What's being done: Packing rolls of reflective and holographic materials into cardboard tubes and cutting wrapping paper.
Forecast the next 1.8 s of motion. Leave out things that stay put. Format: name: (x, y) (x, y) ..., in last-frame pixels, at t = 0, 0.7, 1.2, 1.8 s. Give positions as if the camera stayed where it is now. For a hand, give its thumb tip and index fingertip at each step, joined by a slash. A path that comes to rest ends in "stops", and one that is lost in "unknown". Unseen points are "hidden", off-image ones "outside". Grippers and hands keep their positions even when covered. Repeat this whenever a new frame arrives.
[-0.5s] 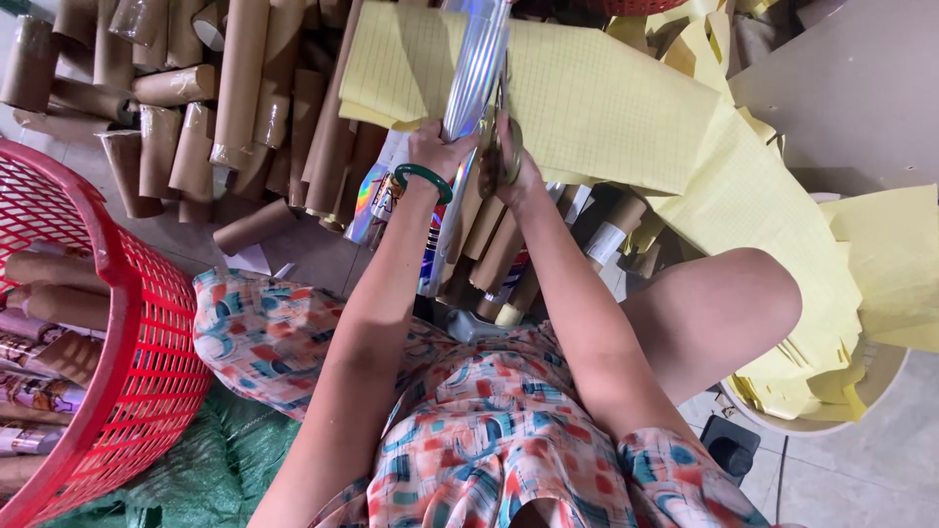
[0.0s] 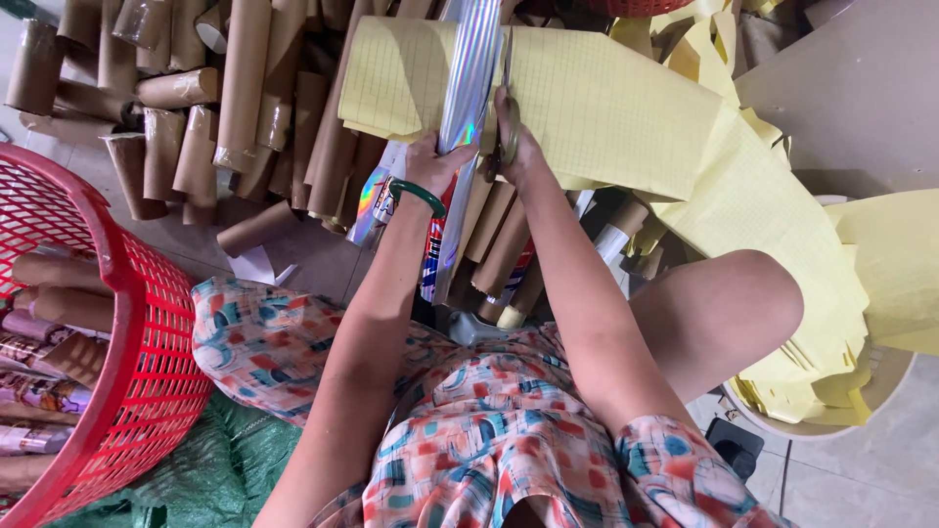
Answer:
brass-handled scissors: (503, 109) (485, 132) (485, 173) (480, 113)
holographic silver film roll: (461, 129) (423, 126) (422, 123) (429, 138)
left hand: (473, 148)/(458, 143) (433, 118)/(419, 104) (437, 113)/(429, 97) (446, 136)/(438, 124)
right hand: (503, 86)/(482, 123) (491, 110)/(464, 135) (495, 152)/(464, 179) (481, 91)/(464, 106)

